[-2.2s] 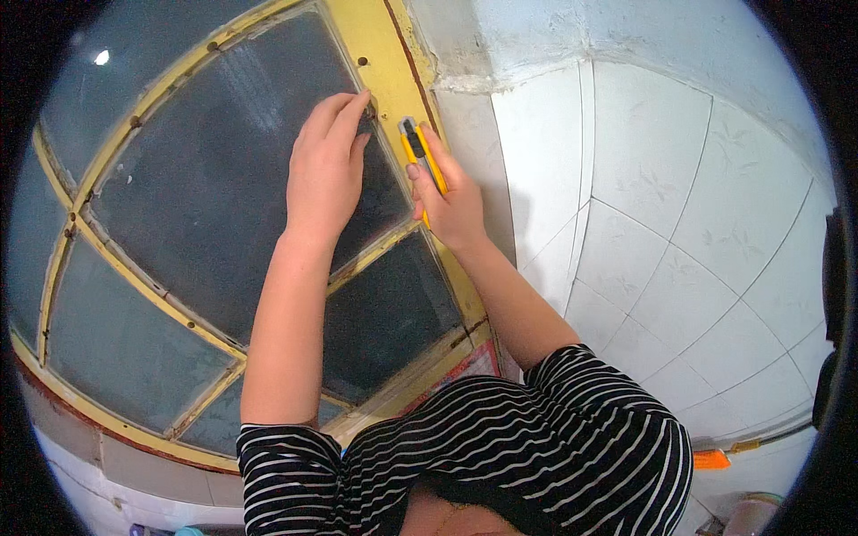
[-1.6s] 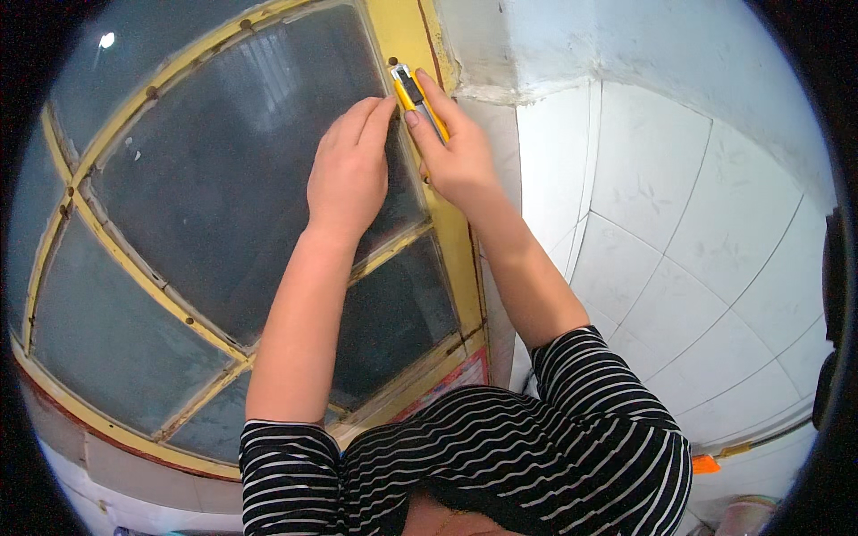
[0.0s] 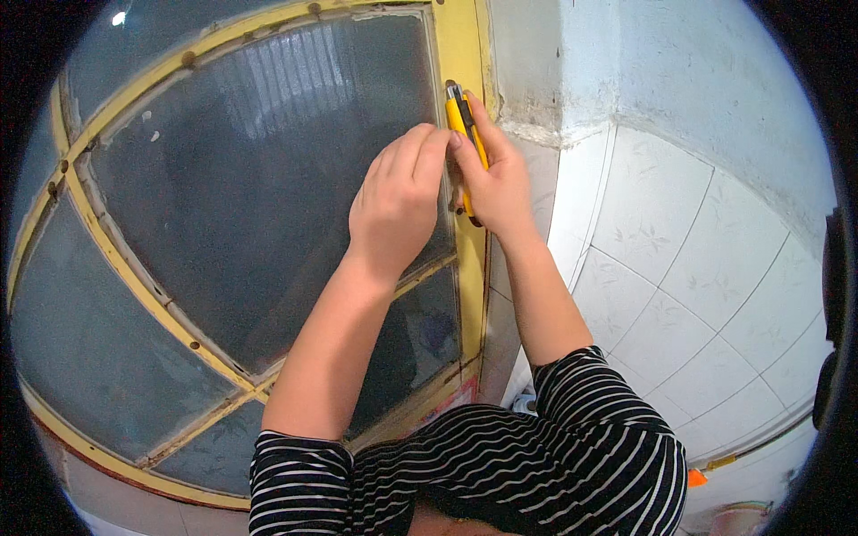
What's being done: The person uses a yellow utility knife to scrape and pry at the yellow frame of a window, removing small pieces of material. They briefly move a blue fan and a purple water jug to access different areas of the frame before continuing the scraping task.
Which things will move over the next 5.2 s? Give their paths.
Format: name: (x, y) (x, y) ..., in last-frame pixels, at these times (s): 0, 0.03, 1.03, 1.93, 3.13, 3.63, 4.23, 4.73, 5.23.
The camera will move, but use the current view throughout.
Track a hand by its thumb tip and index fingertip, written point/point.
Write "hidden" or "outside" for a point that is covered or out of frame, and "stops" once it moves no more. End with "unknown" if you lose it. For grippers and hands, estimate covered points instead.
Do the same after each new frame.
yellow utility knife: (465, 137) (465, 138) (497, 264) (473, 249) (475, 249) (471, 253) (478, 264) (460, 320) (455, 366)
left hand: (428, 159)/(443, 133) (429, 159)/(444, 133) (429, 261)/(431, 228) (418, 299)/(429, 276) (423, 302)/(429, 278) (426, 303)/(431, 279) (424, 300)/(430, 278) (440, 311)/(423, 285) (430, 358)/(426, 350)
right hand: (454, 141)/(472, 99) (455, 142)/(472, 101) (486, 272)/(499, 232) (462, 257)/(474, 217) (465, 257)/(475, 215) (458, 250)/(476, 211) (473, 256)/(478, 220) (450, 338)/(456, 285) (446, 384)/(445, 328)

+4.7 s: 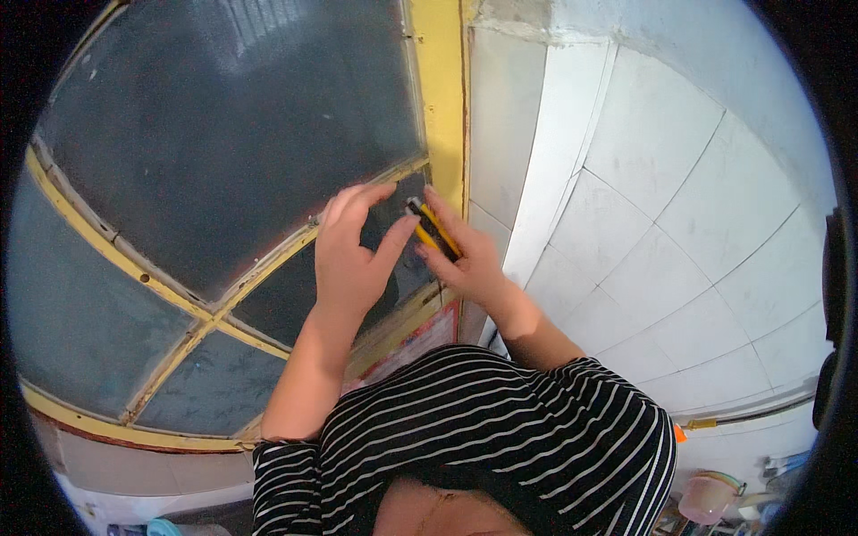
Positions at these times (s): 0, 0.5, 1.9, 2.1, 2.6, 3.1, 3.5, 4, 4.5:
yellow utility knife: (433, 232) (428, 284) (530, 386) (545, 396) (594, 440) (528, 457) (489, 405) (473, 384) (473, 422)
left hand: (408, 219)/(389, 191) (400, 274)/(395, 265) (381, 381)/(389, 379) (389, 390)/(395, 393) (456, 437)/(460, 440) (490, 447)/(485, 457) (472, 444)/(470, 452) (458, 439)/(464, 444) (454, 430)/(459, 433)
right hand: (422, 252)/(429, 192) (419, 304)/(417, 241) (520, 394)/(538, 374) (535, 401)/(551, 393) (587, 440)/(594, 442) (523, 458)/(527, 457) (489, 408)/(490, 404) (475, 386)/(475, 383) (471, 424)/(474, 417)

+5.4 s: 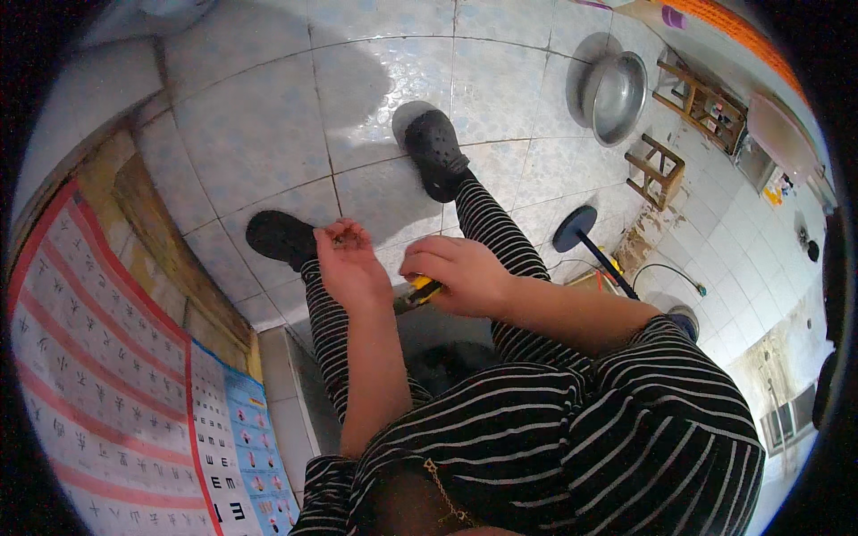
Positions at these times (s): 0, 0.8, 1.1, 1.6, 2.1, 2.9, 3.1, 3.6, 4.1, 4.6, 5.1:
yellow utility knife: (422, 291) (469, 305) (452, 264) (611, 207) (658, 233) (725, 148) hidden hidden hidden hidden hidden
left hand: (317, 233)/(339, 229) (356, 221)/(353, 207) (333, 260)/(333, 243) (482, 406)/(482, 389) (503, 396)/(502, 382) (543, 441)/(533, 434) (550, 454)/(542, 453) (523, 502)/(514, 501) (508, 474)/(500, 476) (495, 485)/(494, 482) (491, 486)/(486, 482)
right hand: (432, 292)/(410, 272) (441, 292)/(442, 295) (425, 261)/(430, 259) (608, 168)/(601, 172) (652, 217)/(651, 217) (715, 168)/(715, 146) (716, 152)/(717, 136) (685, 215)/(687, 190) (669, 275)/(676, 249) (686, 276)/(694, 252) (697, 280)/(705, 257)

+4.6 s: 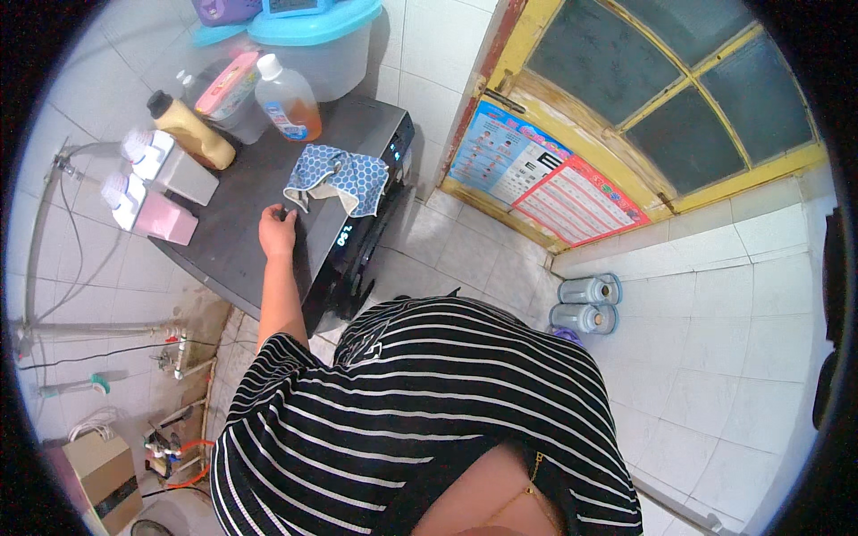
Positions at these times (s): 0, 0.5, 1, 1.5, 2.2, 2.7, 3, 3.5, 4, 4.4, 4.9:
yellow utility knife: hidden hidden (530, 385) (543, 401) (571, 401) (549, 396) (514, 388) (463, 386) (557, 375) (577, 368) (553, 400)
purple thermos jug: (566, 336) (566, 336) (566, 336) (566, 336) (566, 336) (566, 336) (566, 336) (566, 336) (566, 336) (573, 348) (549, 375)
left hand: (292, 212)/(279, 211) (261, 197)/(264, 197) (338, 134)/(344, 126) (424, 131)/(432, 132) (539, 162)/(539, 160) (608, 145)/(608, 146) (630, 167)/(631, 171) (649, 227)/(649, 232) (541, 312)/(539, 316) (502, 342)/(501, 346) (511, 342)/(513, 347)
right hand: (531, 386)/(534, 390) (533, 390)/(535, 395) (520, 380)/(523, 387) (538, 391)/(537, 398) (569, 389)/(569, 395) (553, 384)/(550, 389) (523, 374)/(516, 380) (470, 373)/(462, 380) (558, 366)/(562, 383) (573, 358)/(582, 371) (548, 392)/(559, 402)

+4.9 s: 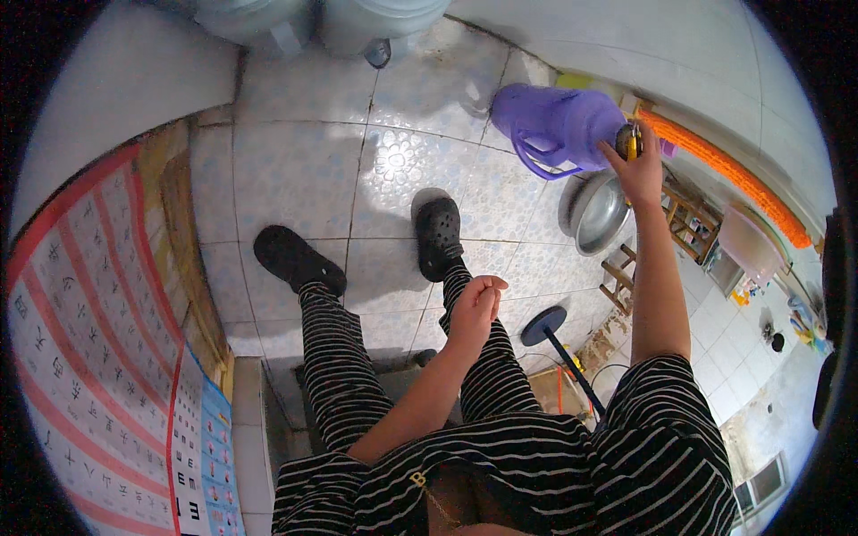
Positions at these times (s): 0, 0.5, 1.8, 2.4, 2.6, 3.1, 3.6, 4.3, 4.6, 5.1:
yellow utility knife: (631, 145) (640, 146) (618, 123) (588, 129) (403, 35) (331, 94) (399, 30) (477, 197) (425, 133) (366, 56)
purple thermos jug: (563, 127) (561, 123) (488, 166) stops
light blue thermos with pale cork: (382, 19) (382, 19) (528, 96) (496, 102) (530, 106) stops
light blue thermos with dark cork: (255, 19) (255, 19) (255, 19) (255, 19) (273, 23) (316, 36) (354, 51) (430, 103) (374, 57) (282, 41)
left hand: (493, 289)/(506, 287) (497, 286)/(508, 284) (489, 283)/(501, 276) (484, 281)/(494, 273) (480, 281)/(488, 273) (478, 283)/(486, 275) (470, 274)/(479, 265) (471, 272)/(479, 266) (475, 272)/(484, 265) (469, 274)/(477, 268)
right hand: (605, 144)/(635, 121) (624, 148)/(652, 118) (579, 113)/(616, 112) (556, 105)/(575, 92) (357, 48)/(386, 21) (283, 29)/(309, 5) (368, 35)/(399, 16) (449, 156)/(460, 147) (386, 116)/(406, 105) (325, 39)/(348, 26)

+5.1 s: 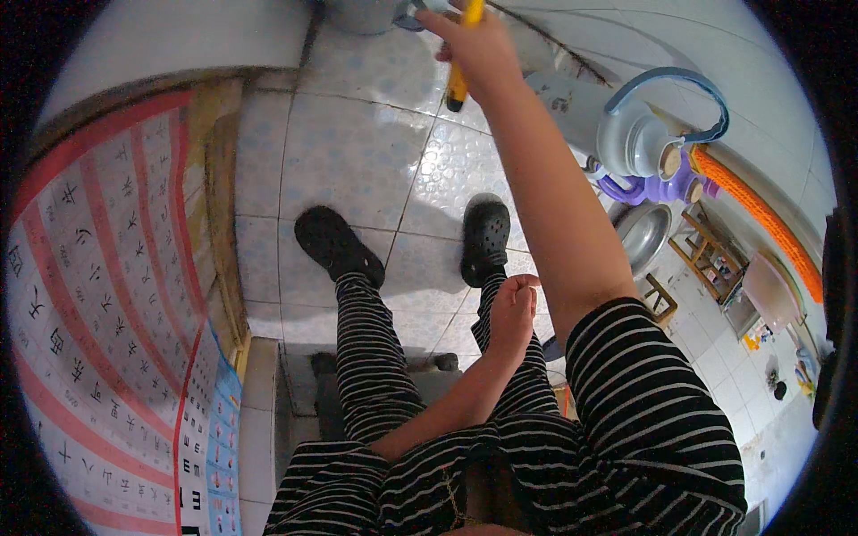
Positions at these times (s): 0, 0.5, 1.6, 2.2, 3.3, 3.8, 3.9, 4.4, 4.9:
yellow utility knife: (465, 47) (680, 165) (681, 59) (704, 188) hidden (597, 255) (576, 268) (578, 322) (622, 399)
purple thermos jug: (664, 185) (664, 185) (664, 185) (629, 150) (596, 129) stops
light blue thermos with pale cork: (617, 130) (599, 120) (508, 23) stops
left hand: (529, 287)/(537, 282) (523, 288)/(534, 283) (522, 282)/(533, 278) (571, 332)/(575, 342) (563, 339)/(563, 344) (568, 342)/(559, 353) (568, 342)/(559, 352) (558, 355)/(553, 357) (463, 379)/(473, 378)
right hand: (429, 20)/(448, 13) (649, 146)/(679, 156) (637, 44)/(670, 32) (680, 172)/(693, 182) (635, 80)/(675, 56) (574, 252)/(583, 225) (560, 272)/(565, 248) (568, 320)/(572, 302) (616, 399)/(623, 391)

